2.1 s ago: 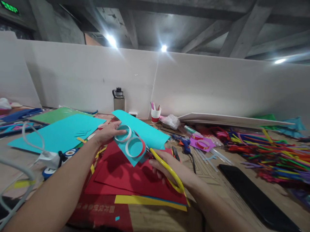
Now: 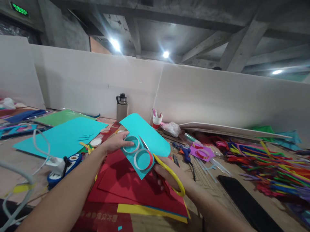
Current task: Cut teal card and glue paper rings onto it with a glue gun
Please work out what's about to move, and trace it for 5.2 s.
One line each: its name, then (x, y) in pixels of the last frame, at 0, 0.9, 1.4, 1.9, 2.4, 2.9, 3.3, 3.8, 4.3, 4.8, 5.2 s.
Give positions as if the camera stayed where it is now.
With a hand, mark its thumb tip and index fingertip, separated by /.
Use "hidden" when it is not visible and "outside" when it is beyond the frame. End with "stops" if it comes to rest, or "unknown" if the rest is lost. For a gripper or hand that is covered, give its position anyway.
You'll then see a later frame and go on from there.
scissors with yellow and red handles: (162, 167) (161, 169) (161, 171) (158, 164) (158, 163) (156, 161) (155, 162) (156, 167) stops
teal cutout with two paper rings: (138, 154) (138, 154) (138, 155) (139, 147) (137, 149) (136, 149) (136, 149) (133, 153) (132, 156) (132, 158) (129, 160)
left hand: (134, 144)/(134, 141) (135, 144)/(135, 140) (134, 145)/(133, 141) (136, 138)/(138, 133) (134, 142)/(137, 136) (132, 141)/(136, 135) (132, 142)/(136, 135) (131, 144)/(134, 140) (131, 146)/(134, 142) (130, 148)/(134, 144) (127, 150)/(132, 146)
right hand: (153, 167)/(152, 169) (152, 168)/(151, 170) (153, 170)/(149, 172) (149, 162)/(146, 160) (150, 160)/(148, 162) (148, 160)/(145, 161) (152, 162)/(147, 162) (152, 167)/(149, 168) (150, 163)/(150, 165) stops

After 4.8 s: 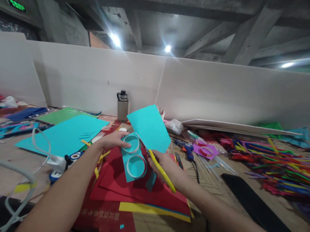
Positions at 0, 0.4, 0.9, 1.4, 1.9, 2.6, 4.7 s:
scissors with yellow and red handles: (156, 164) (157, 164) (157, 164) (151, 160) (156, 157) (158, 157) (159, 159)
teal card sheet: (150, 129) (150, 129) (149, 132) (152, 144) stops
teal cutout with two paper rings: (133, 157) (130, 159) (127, 161) (117, 160) (131, 122) (143, 128) hidden
left hand: (131, 146)/(136, 142) (128, 148)/(133, 144) (126, 151)/(130, 147) (122, 145)/(123, 145) (123, 124)/(120, 122) (138, 130)/(135, 128) unknown
right hand: (148, 160)/(149, 163) (150, 160)/(150, 164) (149, 159)/(148, 162) (146, 160)/(146, 162) (149, 154)/(148, 154) (150, 152)/(149, 156) (152, 157)/(151, 161)

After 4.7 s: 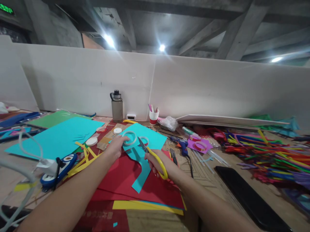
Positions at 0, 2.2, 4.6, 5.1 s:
scissors with yellow and red handles: (153, 157) (147, 171) stops
teal cutout with two paper rings: hidden (136, 145) hidden (210, 155)
right hand: (146, 155)/(145, 159) (145, 147)/(141, 141) unknown

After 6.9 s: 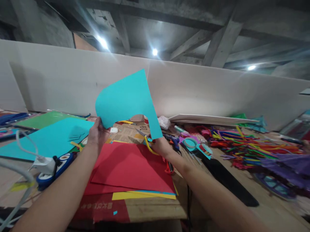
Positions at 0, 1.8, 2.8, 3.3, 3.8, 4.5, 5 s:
scissors with yellow and red handles: (149, 144) (170, 147) (170, 147) (173, 144) stops
teal card sheet: (128, 100) (139, 144) stops
red and white paper ring: hidden hidden (98, 125) (103, 122) (151, 151) (148, 153) (149, 155)
left hand: (99, 117)/(102, 112) (106, 130)/(104, 134) (99, 127)/(98, 126) (108, 125)/(107, 125) (148, 155)/(149, 155) (150, 158)/(151, 147) (149, 160)/(151, 148)
right hand: (150, 142)/(149, 138) (161, 145)/(159, 141) (162, 147)/(161, 142) (166, 141)/(164, 138) stops

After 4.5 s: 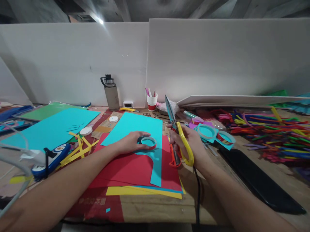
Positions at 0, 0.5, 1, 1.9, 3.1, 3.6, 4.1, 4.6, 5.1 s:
scissors with yellow and red handles: (179, 131) (179, 132) (178, 132) (178, 133) (164, 152) (138, 177) (120, 175) (127, 176) (127, 176)
left hand: (150, 149)/(152, 136) (149, 151)/(152, 138) (149, 145)/(152, 139) (149, 150)/(152, 139) (115, 108)/(122, 113) (135, 123)/(136, 124) (141, 136)/(142, 132) (150, 148)/(151, 142) (149, 152)/(151, 140)
right hand: (169, 131)/(168, 127) (169, 132)/(168, 127) (168, 132)/(166, 128) (167, 133)/(166, 128) (155, 151)/(152, 146) (141, 178)/(135, 162) (124, 181)/(126, 176) (175, 122)/(172, 125) (174, 127)/(171, 131)

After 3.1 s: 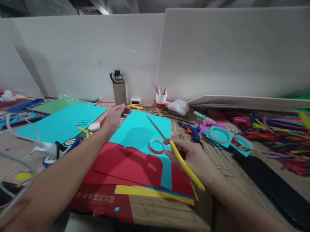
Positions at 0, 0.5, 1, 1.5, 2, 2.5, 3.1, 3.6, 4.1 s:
scissors with yellow and red handles: (176, 153) (146, 177) (128, 173) (135, 174) stops
left hand: (125, 104)/(131, 110) (145, 120)/(145, 121) (151, 134)/(151, 130) (160, 148)/(159, 141) (158, 152)/(160, 139) (159, 149)/(160, 138) (160, 151)/(160, 140) stops
right hand: (166, 152)/(162, 146) (151, 178)/(144, 161) (133, 180)/(134, 175) (191, 122)/(185, 125) (188, 127)/(183, 131) (184, 129)/(180, 134) (181, 131)/(177, 137) (177, 134)/(174, 138) (167, 147)/(163, 150)

